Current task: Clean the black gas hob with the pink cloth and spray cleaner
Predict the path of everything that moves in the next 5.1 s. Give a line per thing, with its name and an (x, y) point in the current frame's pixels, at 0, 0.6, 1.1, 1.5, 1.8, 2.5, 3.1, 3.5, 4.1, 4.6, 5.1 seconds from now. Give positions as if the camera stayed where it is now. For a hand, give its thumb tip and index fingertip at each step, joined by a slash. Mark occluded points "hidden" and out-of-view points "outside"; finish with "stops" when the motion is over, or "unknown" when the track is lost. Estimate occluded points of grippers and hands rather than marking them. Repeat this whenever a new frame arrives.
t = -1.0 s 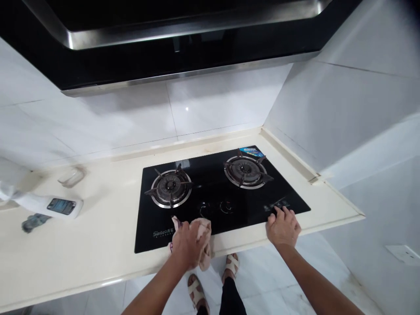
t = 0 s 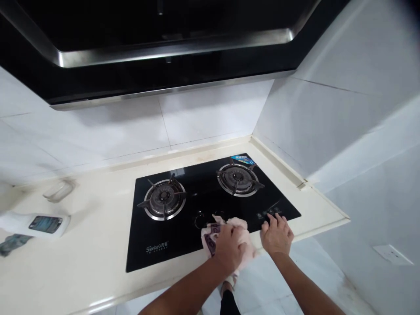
pink cloth: (228, 239) (239, 237) (268, 233) (264, 239) (262, 230) (271, 231) (165, 266) (180, 245) (179, 253) (156, 266) (226, 248)
left hand: (242, 245)/(244, 232) (153, 258)/(155, 244) (156, 259)/(156, 245) (156, 260)/(157, 245) (156, 260)/(157, 245) (157, 260)/(157, 246) (148, 260)/(151, 243) (147, 280)/(148, 260) (153, 290)/(143, 261) (159, 291)/(150, 261) (245, 279)/(225, 245)
right hand: (266, 222)/(268, 215) (211, 241)/(207, 235) (232, 209)/(231, 210) (246, 210)/(249, 215) (235, 195)/(233, 193) (271, 226)/(271, 215) (151, 263)/(152, 250) (185, 223)/(183, 217) (173, 256)/(172, 237) (150, 277)/(146, 264) (228, 255)/(227, 239)

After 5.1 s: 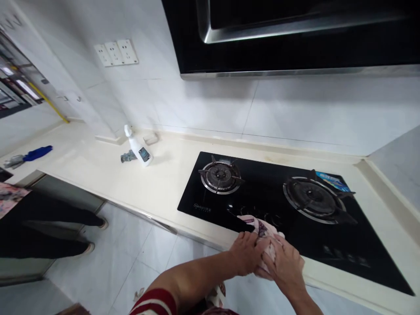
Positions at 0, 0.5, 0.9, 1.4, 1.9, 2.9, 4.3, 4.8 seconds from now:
pink cloth: (266, 243) (228, 234) (170, 220) (164, 217) (246, 244) outside (403, 268) (408, 281)
left hand: (276, 278)/(266, 240) (219, 245)/(221, 237) (157, 218)/(163, 215) (154, 215)/(158, 213) (233, 239)/(241, 237) outside (305, 247)/(315, 246) (307, 249)/(318, 249)
right hand: (266, 250)/(269, 238) (223, 254)/(224, 235) (175, 230)/(171, 222) (168, 218)/(168, 218) (252, 246)/(249, 244) outside (413, 278)/(419, 273) unknown

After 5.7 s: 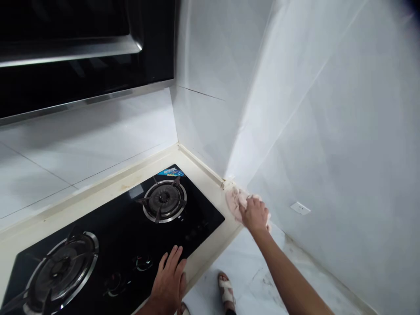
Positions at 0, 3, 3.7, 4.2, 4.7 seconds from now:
pink cloth: (241, 204) (220, 209) (211, 207) (211, 207) (211, 199)
left hand: (182, 270)/(187, 260) (180, 286)/(187, 265) (182, 285)/(187, 266) (185, 281)/(188, 265) (187, 281)/(189, 265)
right hand: (243, 205)/(246, 201) (206, 196)/(202, 192) (194, 201)/(195, 198) (196, 206)/(193, 205) (186, 189)/(186, 187)

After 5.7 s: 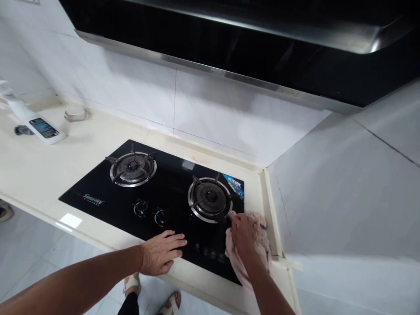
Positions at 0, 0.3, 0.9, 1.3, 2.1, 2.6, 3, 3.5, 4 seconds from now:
pink cloth: (248, 248) (249, 246) (247, 242) (247, 231) (250, 245) (220, 256) (209, 259) (207, 252) hidden
left hand: (170, 262)/(182, 258) (170, 261)/(181, 257) (170, 262)/(181, 257) (171, 262)/(181, 257) (171, 261)/(182, 257) (168, 263)/(185, 249) (168, 262)/(181, 244) (125, 235)/(128, 220) (124, 235)/(129, 221)
right hand: (234, 222)/(229, 217) (236, 221)/(231, 215) (235, 209)/(232, 203) (240, 199)/(235, 191) (236, 224)/(234, 211) (187, 240)/(183, 220) (188, 236)/(187, 223) (179, 235)/(179, 221) unknown

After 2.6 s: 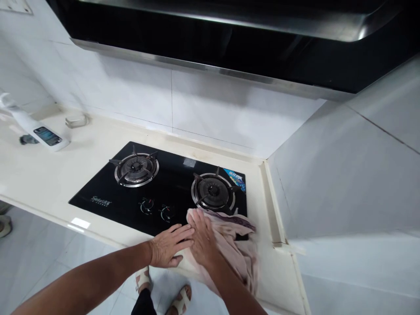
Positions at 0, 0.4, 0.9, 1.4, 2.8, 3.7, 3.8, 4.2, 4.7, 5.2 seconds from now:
pink cloth: (226, 247) (216, 249) (214, 244) hidden (209, 249) (204, 233) (204, 235) (199, 230) (200, 227) (201, 227)
left hand: (177, 256)/(193, 242) (178, 256)/(189, 238) (135, 232)/(137, 219) (134, 233)/(137, 220) (134, 232)/(137, 219) (192, 220)/(194, 213) (188, 216)/(191, 208) (181, 187)/(183, 178) (189, 193)/(195, 187) (194, 185)/(199, 177)
right hand: (194, 234)/(189, 215) (195, 230)/(192, 218) (186, 229)/(185, 216) unknown

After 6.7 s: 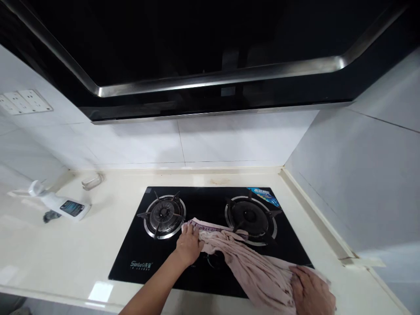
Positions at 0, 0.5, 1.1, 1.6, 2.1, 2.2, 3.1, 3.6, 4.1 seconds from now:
pink cloth: (253, 267) (261, 271) (279, 291) (241, 297) (202, 285) (203, 287) (197, 294) (153, 272) (169, 259)
left hand: (203, 240)/(197, 229) (222, 235)/(216, 230) (270, 293)/(260, 283) (208, 300)/(206, 295) (164, 287)/(159, 266) (166, 293)/(165, 272) (166, 295)/(170, 277) (126, 283)/(132, 273) (148, 290)/(143, 277)
right hand: (294, 278)/(290, 269) (295, 278)/(291, 269) (296, 281)/(291, 270) (262, 275)/(256, 263) unknown

